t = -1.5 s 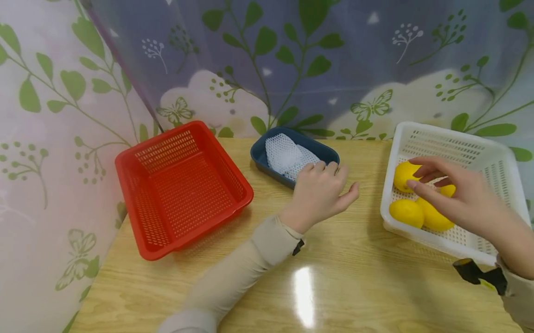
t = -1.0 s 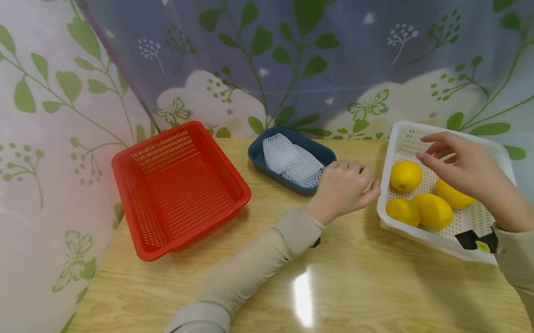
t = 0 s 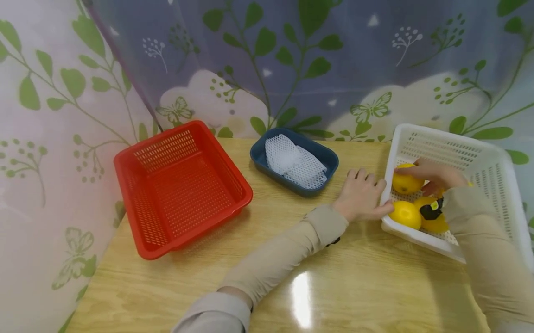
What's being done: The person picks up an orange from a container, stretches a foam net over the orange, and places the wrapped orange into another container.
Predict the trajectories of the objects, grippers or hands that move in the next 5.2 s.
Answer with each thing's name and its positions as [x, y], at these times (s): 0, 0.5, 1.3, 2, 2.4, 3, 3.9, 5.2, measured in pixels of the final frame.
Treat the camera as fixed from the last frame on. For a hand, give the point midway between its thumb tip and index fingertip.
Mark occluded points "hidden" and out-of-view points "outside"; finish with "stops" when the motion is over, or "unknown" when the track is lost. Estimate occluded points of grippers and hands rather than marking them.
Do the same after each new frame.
yellow-orange citrus fruit: [407, 179] [407, 180] [414, 177] [424, 173] [417, 167] [406, 178] [362, 204] [324, 235]
left hand: [379, 192] [380, 191] [385, 192] [384, 196] [373, 205] [346, 227] [319, 230] [323, 234]

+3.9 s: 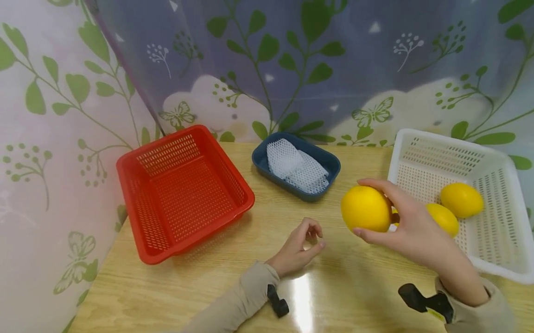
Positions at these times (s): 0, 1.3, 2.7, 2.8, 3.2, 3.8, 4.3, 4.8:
yellow-orange citrus fruit: [366, 210] [327, 241] [321, 243] stops
right hand: [352, 204] [321, 235] [316, 216] [315, 212] [307, 183] [296, 151] [300, 165] [301, 158]

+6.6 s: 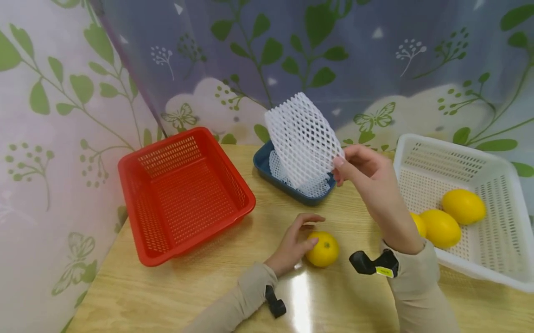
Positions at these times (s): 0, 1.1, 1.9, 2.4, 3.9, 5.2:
white foam net sleeve: [303, 140] [324, 202] [328, 225] [327, 234] [324, 247] [326, 249]
left hand: [317, 225] [314, 207] [309, 211] [301, 201] [304, 224] [323, 237]
right hand: [332, 163] [333, 214] [342, 208] [337, 210] [334, 225] [332, 228]

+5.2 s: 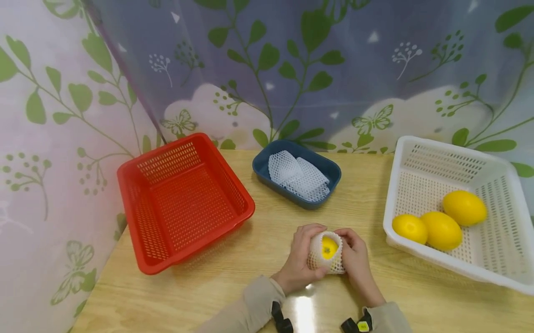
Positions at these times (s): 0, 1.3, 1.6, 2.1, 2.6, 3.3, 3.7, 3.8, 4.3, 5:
yellow-orange citrus fruit: [326, 252] [316, 244] [317, 241] [313, 239] [313, 239] [313, 238] [313, 238] [313, 236] [318, 236] [321, 233]
white foam net sleeve: [327, 253] [318, 244] [318, 243] [313, 241] [312, 241] [314, 245] [315, 246] [315, 245] [317, 243] [320, 238]
left hand: [323, 242] [319, 237] [317, 236] [314, 235] [312, 235] [316, 234] [315, 232] [311, 229] [309, 228] [305, 225]

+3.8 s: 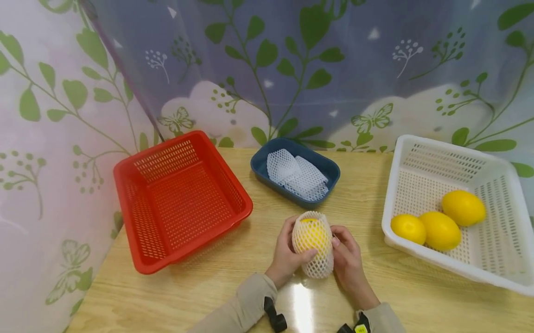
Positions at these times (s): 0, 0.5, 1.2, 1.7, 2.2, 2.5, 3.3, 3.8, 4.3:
yellow-orange citrus fruit: [310, 237] [315, 237] [319, 233] [322, 234] [319, 233] [316, 234] [308, 238] [293, 246] [254, 226]
white foam net sleeve: [313, 244] [315, 242] [318, 238] [322, 238] [320, 236] [317, 238] [309, 242] [294, 251] [256, 231]
left hand: [309, 229] [307, 227] [303, 224] [305, 225] [305, 223] [308, 225] [309, 223] [295, 227] [258, 208]
right hand: [328, 231] [327, 229] [334, 228] [335, 226] [331, 227] [327, 230] [331, 226] [308, 209] [274, 195]

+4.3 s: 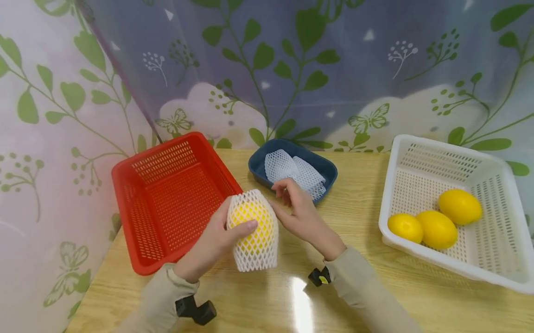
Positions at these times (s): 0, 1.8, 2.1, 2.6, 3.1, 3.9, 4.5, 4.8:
yellow-orange citrus fruit: [251, 226] hidden [164, 185] [158, 189] stops
white foam net sleeve: [253, 230] hidden [165, 189] [160, 192] stops
right hand: [272, 195] [236, 185] [235, 185] [237, 184] [237, 179] [301, 158] [373, 169] [395, 178]

